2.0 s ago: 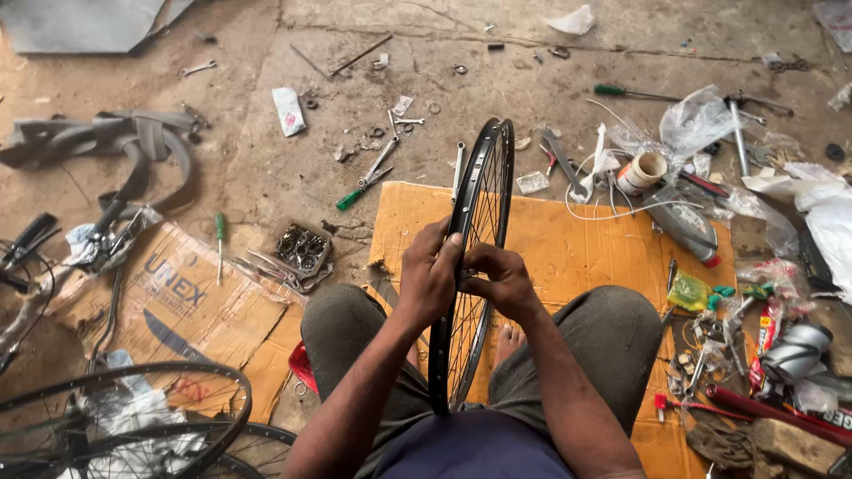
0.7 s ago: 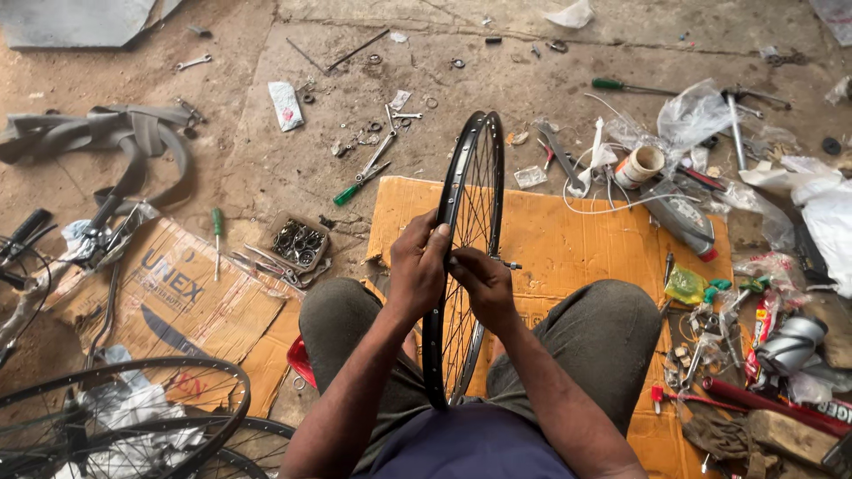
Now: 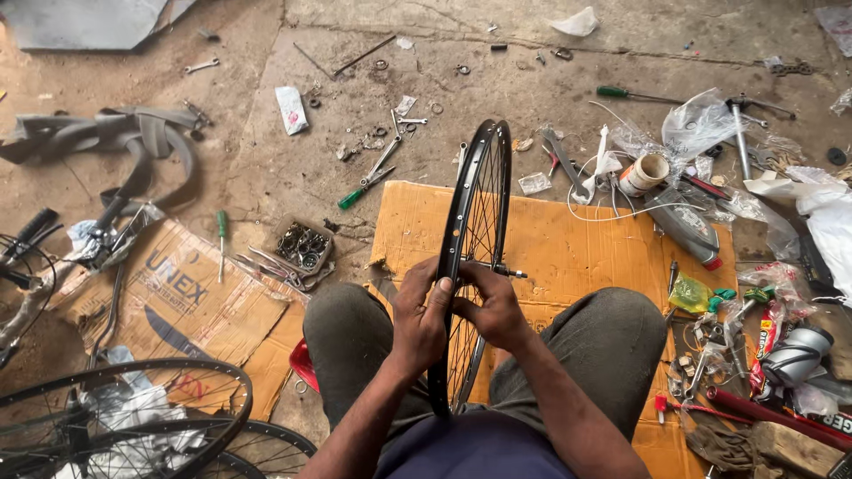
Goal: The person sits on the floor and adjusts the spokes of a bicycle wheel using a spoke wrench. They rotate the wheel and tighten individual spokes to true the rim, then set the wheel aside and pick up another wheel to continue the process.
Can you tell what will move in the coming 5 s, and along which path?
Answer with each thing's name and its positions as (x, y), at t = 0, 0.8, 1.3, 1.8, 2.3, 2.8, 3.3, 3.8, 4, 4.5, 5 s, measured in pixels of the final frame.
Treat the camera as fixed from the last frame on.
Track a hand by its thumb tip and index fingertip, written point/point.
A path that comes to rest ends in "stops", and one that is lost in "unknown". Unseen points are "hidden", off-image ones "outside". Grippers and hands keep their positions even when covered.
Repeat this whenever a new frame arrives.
black-rimmed bicycle wheel: (473, 266) (472, 264) (475, 264) (471, 267) (413, 246) (260, 235) (273, 244) stops
black-rimmed bicycle wheel: (93, 432) (93, 432) (93, 432) (93, 432) (93, 432) (93, 432) (93, 432) outside outside outside outside
round silver spoke wrench: hidden hidden hidden hidden (490, 242) (397, 249) (281, 332) (267, 329) (270, 319) (333, 271) (372, 199)
left hand: (446, 280)/(451, 259) (450, 258)/(454, 240) (451, 264)/(449, 235) (462, 271)/(453, 245) (400, 242)/(390, 233) (251, 261)/(242, 269) (260, 335)/(265, 332) outside outside (16, 356)/outside (92, 417)/outside
right hand: (449, 305)/(450, 274) (461, 267)/(459, 253) (458, 281)/(457, 245) (462, 289)/(462, 270) (500, 251)/(497, 241) (408, 255)/(399, 246) (283, 336)/(289, 334) (267, 327)/(270, 327) (270, 316)/(274, 316) (343, 261)/(336, 264) (387, 193)/(382, 192)

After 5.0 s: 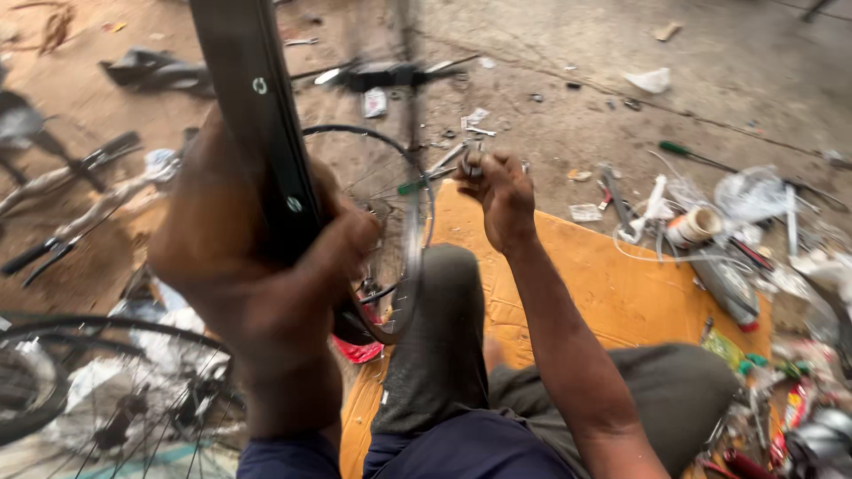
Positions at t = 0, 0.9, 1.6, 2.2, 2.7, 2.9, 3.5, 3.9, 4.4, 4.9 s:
black-rimmed bicycle wheel: (339, 93) (687, 350) (672, 358) (676, 361) (686, 362) (685, 365) (683, 365) (673, 362) (678, 360) (688, 364)
round silver spoke wrench: (473, 164) (741, 395) (725, 321) (551, 310) (534, 301) (521, 324) (523, 350) (507, 356) (512, 357) (523, 356)
left hand: (360, 192)/(269, 89) (536, 250)/(534, 236) (538, 308)/(525, 302) (519, 271)/(529, 279) (512, 266)/(532, 277) (512, 257)/(534, 270) (511, 266)/(527, 276) (495, 276)/(513, 289) (499, 276)/(516, 290) (522, 274)/(531, 278)
right hand: (489, 160)/(481, 160) (736, 403)/(736, 410) (721, 326)/(727, 328) (553, 318)/(554, 308) (537, 309)/(537, 301) (526, 323)/(533, 312) (521, 352)/(525, 333) (513, 364)/(513, 352) (519, 359)/(515, 345) (521, 371)/(525, 350)

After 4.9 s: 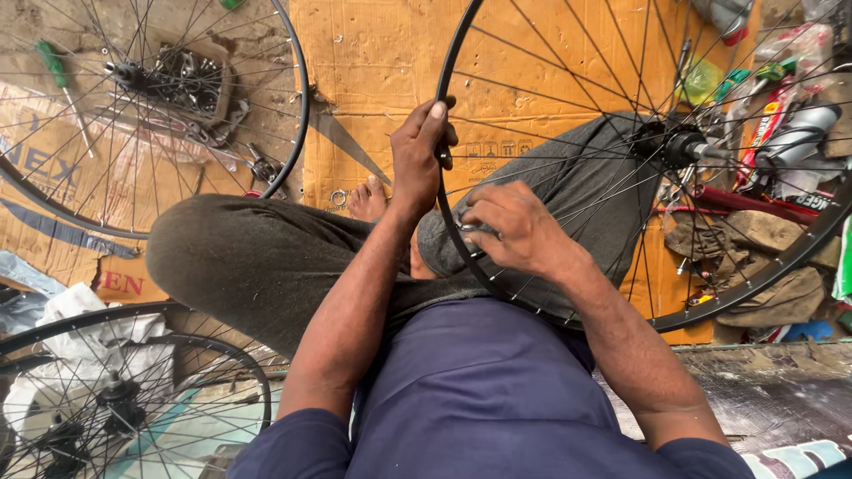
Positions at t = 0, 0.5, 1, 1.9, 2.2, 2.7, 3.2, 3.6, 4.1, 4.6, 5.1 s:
round silver spoke wrench: (469, 225) (473, 206) (474, 209) (475, 235) (482, 202) (470, 223) (473, 233) (470, 228) (475, 224) (477, 220) (481, 202)
left hand: (437, 108)/(454, 103) (418, 95)/(448, 96) (420, 98)/(448, 101) (450, 107)/(457, 101) (430, 108)/(455, 109) (447, 107)/(460, 98) (449, 116)/(459, 108) (442, 113)/(453, 108) stops
right hand: (471, 242)/(468, 219) (467, 217)/(478, 199) (469, 214)/(476, 200) (488, 249)/(479, 236) (496, 217)/(483, 206) (479, 218)/(475, 207) (483, 229)/(476, 217) (483, 250)/(480, 239) (481, 240)/(485, 227) (474, 226)/(485, 216) (487, 208)/(490, 199)

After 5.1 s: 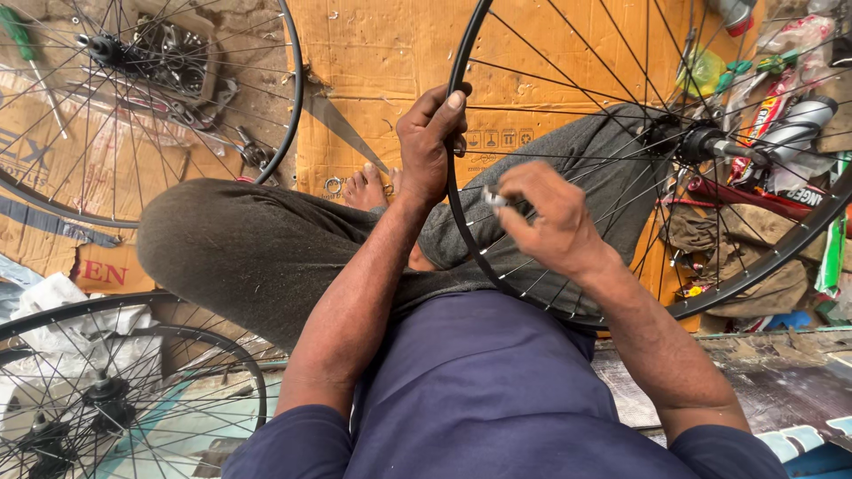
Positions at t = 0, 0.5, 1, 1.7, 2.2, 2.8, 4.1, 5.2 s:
round silver spoke wrench: (494, 198) (471, 209) (473, 217) (476, 221) (474, 230) (496, 207) (478, 224) (483, 229)
left hand: (457, 97)/(467, 90) (463, 101)/(460, 66) (458, 101)/(459, 78) (449, 118)/(453, 89) (457, 99)/(457, 78) (456, 115)/(461, 104) (466, 109)/(460, 88) (474, 113)/(465, 87)
right hand: (500, 205)/(504, 195) (478, 223)/(475, 210) (482, 221)/(476, 201) (484, 233)/(485, 210) (482, 230)/(474, 207) (501, 226)/(498, 216) (493, 227)/(485, 212) (480, 236)/(479, 214)

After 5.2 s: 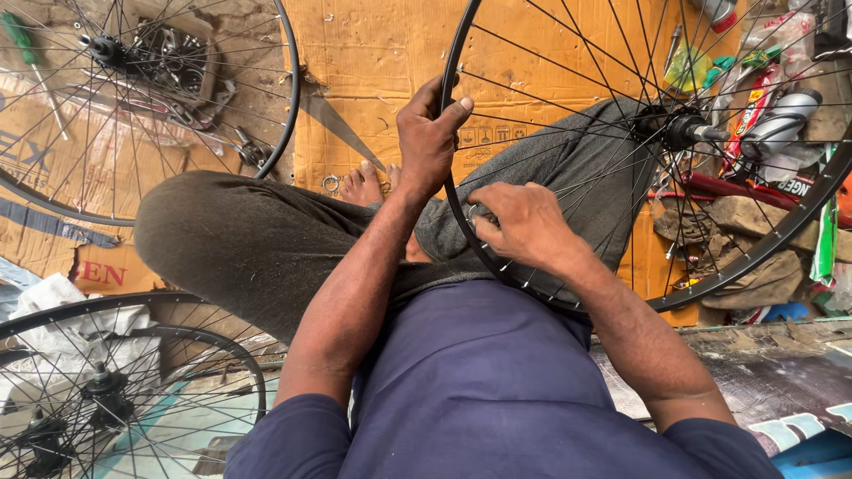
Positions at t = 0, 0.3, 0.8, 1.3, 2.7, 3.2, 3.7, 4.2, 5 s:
round silver spoke wrench: (478, 214) (476, 213) (480, 215) (485, 235) (474, 213) stops
left hand: (467, 101)/(458, 77) (467, 102)/(456, 78) (468, 105)/(457, 80) (455, 88)/(434, 49) (454, 93)/(444, 74) (460, 97)/(439, 56) stops
right hand: (476, 222)/(474, 200) (478, 218)/(474, 202) (488, 238)/(487, 211) (490, 250)/(491, 234) (483, 211)/(472, 198) (482, 221)/(475, 205) (474, 223)/(467, 201) stops

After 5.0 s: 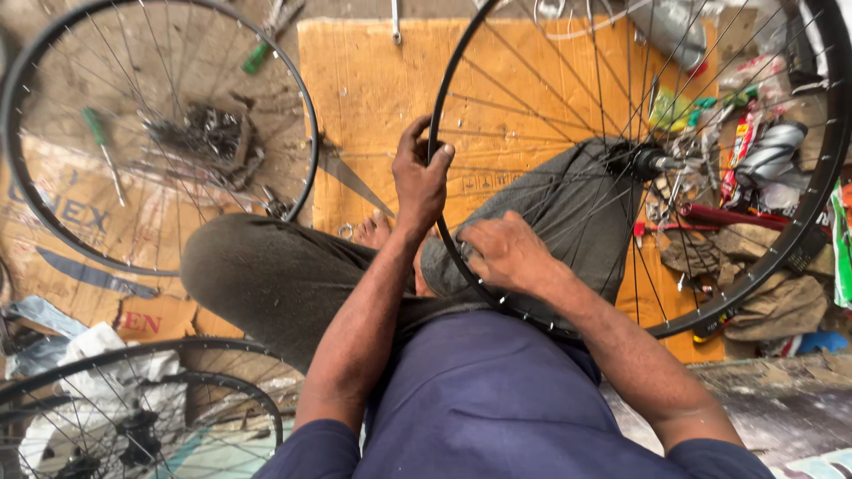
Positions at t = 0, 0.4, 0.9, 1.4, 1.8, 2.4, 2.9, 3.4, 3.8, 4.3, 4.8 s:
round silver spoke wrench: (465, 250) (471, 253) (468, 257) (486, 232) (469, 247) (472, 252) (475, 255) (490, 237) (484, 247) stops
left hand: (448, 147)/(430, 117) (452, 145)/(434, 113) (454, 136)/(434, 96) (455, 145)/(438, 107) (456, 141)/(433, 103) (457, 137)/(440, 98) (459, 136)/(442, 96) (457, 133)/(441, 93) (461, 133)/(446, 91) stops
right hand: (472, 257)/(462, 241) (477, 254)/(472, 241) (482, 265)/(469, 250) (498, 242)/(487, 236) (477, 260)/(472, 243) (483, 253)/(474, 239) (484, 255)/(475, 243) (493, 254)/(493, 241) (479, 254)/(491, 241) (481, 253)/(493, 247) (480, 252)/(491, 249)

